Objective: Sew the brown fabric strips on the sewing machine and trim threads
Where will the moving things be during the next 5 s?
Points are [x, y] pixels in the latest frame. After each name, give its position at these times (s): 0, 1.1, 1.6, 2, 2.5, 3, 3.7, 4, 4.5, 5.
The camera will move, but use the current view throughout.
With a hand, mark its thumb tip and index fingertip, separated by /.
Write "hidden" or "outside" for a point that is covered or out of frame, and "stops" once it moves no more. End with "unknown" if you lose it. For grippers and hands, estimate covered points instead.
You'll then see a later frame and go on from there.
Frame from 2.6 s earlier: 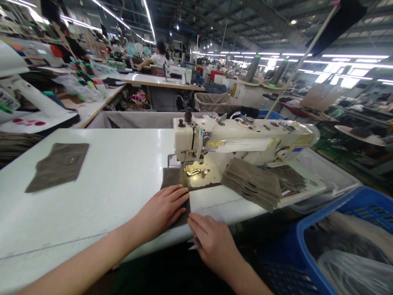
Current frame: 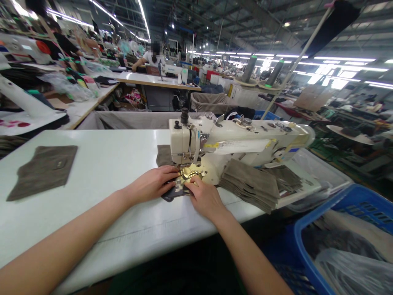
brown fabric piece: [165, 159] [144, 156] [139, 159] stops
brown fabric piece: hidden [264, 177] [194, 224] [175, 234] [188, 210] [178, 211] [172, 210] stops
small thread snips: hidden [290, 202] [236, 201] [232, 204] [241, 203] [213, 233] hidden hidden hidden hidden
left hand: [175, 182]/[182, 177] [157, 181]/[162, 172] [194, 207]/[199, 203] [185, 227]/[182, 230] [173, 196]/[172, 200] [178, 176]/[176, 179] [175, 173]/[173, 177] stops
right hand: [192, 191]/[185, 187] [276, 182]/[276, 180] [221, 191]/[219, 193] [209, 202]/[208, 205] [221, 200]/[219, 205] [198, 229]/[197, 229] [196, 231]/[187, 230] stops

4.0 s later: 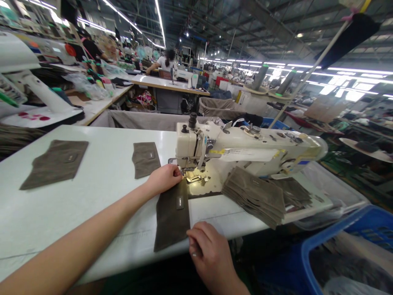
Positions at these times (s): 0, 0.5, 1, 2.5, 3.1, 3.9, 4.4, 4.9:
brown fabric piece: [172, 214] [172, 213] [172, 212] [173, 201] [174, 185] [171, 166] [169, 158] [169, 156]
left hand: [179, 177]/[177, 180] [179, 176]/[176, 179] [180, 175]/[177, 179] [172, 241]/[187, 235] [177, 220]/[185, 214] [177, 195]/[183, 191] [177, 183]/[184, 180] [178, 180]/[184, 179]
right hand: [195, 240]/[187, 238] [195, 238]/[186, 238] [195, 238]/[186, 238] [193, 243]/[183, 232] [191, 220]/[183, 214] [189, 198]/[183, 192] [191, 198]/[185, 192] [202, 202]/[194, 193]

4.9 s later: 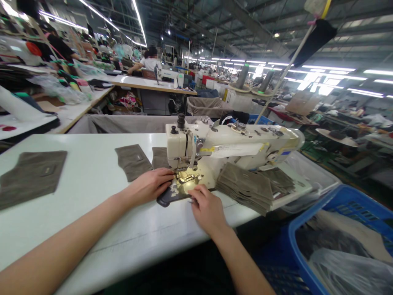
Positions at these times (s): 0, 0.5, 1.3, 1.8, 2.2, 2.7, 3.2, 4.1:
brown fabric piece: [160, 159] [159, 158] [133, 165] stops
brown fabric piece: [244, 182] [238, 178] [178, 215] [176, 218] [171, 219] [168, 214] [168, 214] [168, 203]
left hand: [171, 182]/[178, 180] [167, 182]/[172, 173] [178, 201]/[178, 202] [173, 182]/[170, 186] [172, 180]/[171, 184] [172, 177]/[170, 182] [173, 177]/[170, 181] [170, 248]/[184, 238]
right hand: [197, 200]/[188, 193] [232, 179]/[230, 180] [190, 219]/[186, 208] [199, 222]/[196, 217] [197, 239]/[188, 234] [194, 237]/[185, 238] [193, 239]/[186, 241] [190, 243]/[186, 240]

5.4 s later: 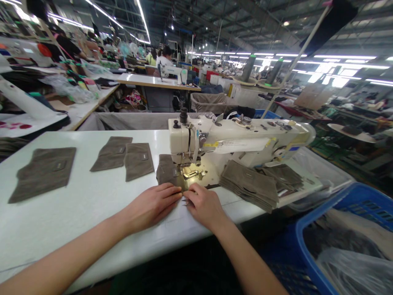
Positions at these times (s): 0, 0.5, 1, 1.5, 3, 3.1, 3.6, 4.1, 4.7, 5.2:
brown fabric piece: [169, 173] [165, 162] [164, 155] [162, 155] [135, 160] stops
brown fabric piece: hidden hidden [250, 180] [251, 180] [243, 176] [242, 173] [245, 173] [200, 207] [174, 213] [171, 210]
left hand: [176, 204]/[185, 198] [175, 191]/[182, 187] [175, 181]/[182, 177] [176, 180]/[182, 175] [183, 200]/[184, 206] [188, 199]/[189, 206] [214, 193]/[216, 195] [194, 188]/[197, 187] [176, 175]/[175, 180] [176, 172]/[175, 176]
right hand: [188, 200]/[184, 198] [187, 189]/[182, 186] [190, 190]/[185, 186] [224, 181]/[220, 175] [233, 181]/[231, 181] [234, 180]/[232, 181] [240, 183]/[235, 180] [223, 199]/[217, 193] [196, 233]/[191, 231] [195, 235]/[186, 231]

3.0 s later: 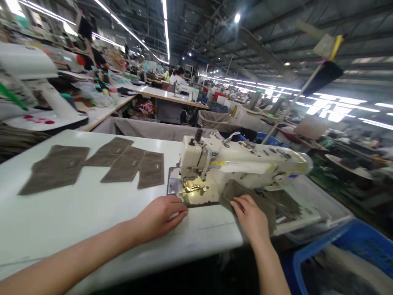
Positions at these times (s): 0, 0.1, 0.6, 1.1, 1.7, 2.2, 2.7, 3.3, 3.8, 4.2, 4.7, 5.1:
brown fabric piece: [244, 197] [243, 194] [247, 193] [202, 223] [174, 226] [172, 222] [172, 220] [172, 218] [175, 219] [175, 208] [176, 198] [177, 188]
small thread snips: hidden hidden hidden hidden hidden hidden hidden [189, 252] [188, 258] [188, 260] [188, 242] [187, 223]
left hand: [186, 213]/[185, 219] [191, 213]/[190, 220] [217, 209]/[218, 213] [200, 202]/[201, 201] [180, 187]/[179, 192] [180, 184]/[178, 188] [180, 183]/[177, 187] [180, 181]/[177, 184] [171, 214]/[175, 214] [172, 252]/[181, 247] [176, 240]/[183, 233] [179, 224]/[185, 216]
right hand: [235, 200]/[232, 201] [235, 199]/[233, 200] [241, 203]/[237, 199] [224, 218]/[218, 211] [194, 251]/[190, 247] [193, 252]/[185, 247] [193, 251]/[185, 248] [192, 252]/[184, 247] [193, 257]/[182, 244] [194, 257]/[181, 243] [194, 239]/[181, 231] [193, 221]/[182, 215]

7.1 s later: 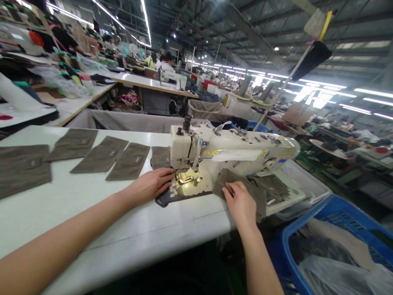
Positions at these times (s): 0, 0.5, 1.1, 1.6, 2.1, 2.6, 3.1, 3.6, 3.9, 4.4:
brown fabric piece: [160, 158] [152, 160] stops
brown fabric piece: [238, 185] [233, 198] [187, 220] [171, 220] [169, 218] [167, 217] [166, 216] [165, 215] [166, 212] [167, 206]
small thread snips: [231, 191] [231, 194] [232, 199] [205, 239] hidden hidden hidden [184, 249] [184, 246] [187, 256]
left hand: [171, 182]/[176, 179] [178, 193]/[180, 191] [179, 216]/[171, 220] [172, 179]/[172, 184] [171, 179]/[172, 179] [171, 176]/[170, 177] [171, 177]/[170, 177] [172, 177]/[170, 177] [164, 169]/[160, 175] [167, 253]/[181, 244]
right hand: [225, 187]/[225, 184] [241, 196]/[240, 198] [215, 194]/[213, 198] [194, 235]/[191, 234] [195, 239]/[186, 241] [189, 239]/[183, 240] [189, 240]/[183, 242] [188, 242]/[183, 242] [188, 243]/[182, 242] [187, 245]/[177, 240]

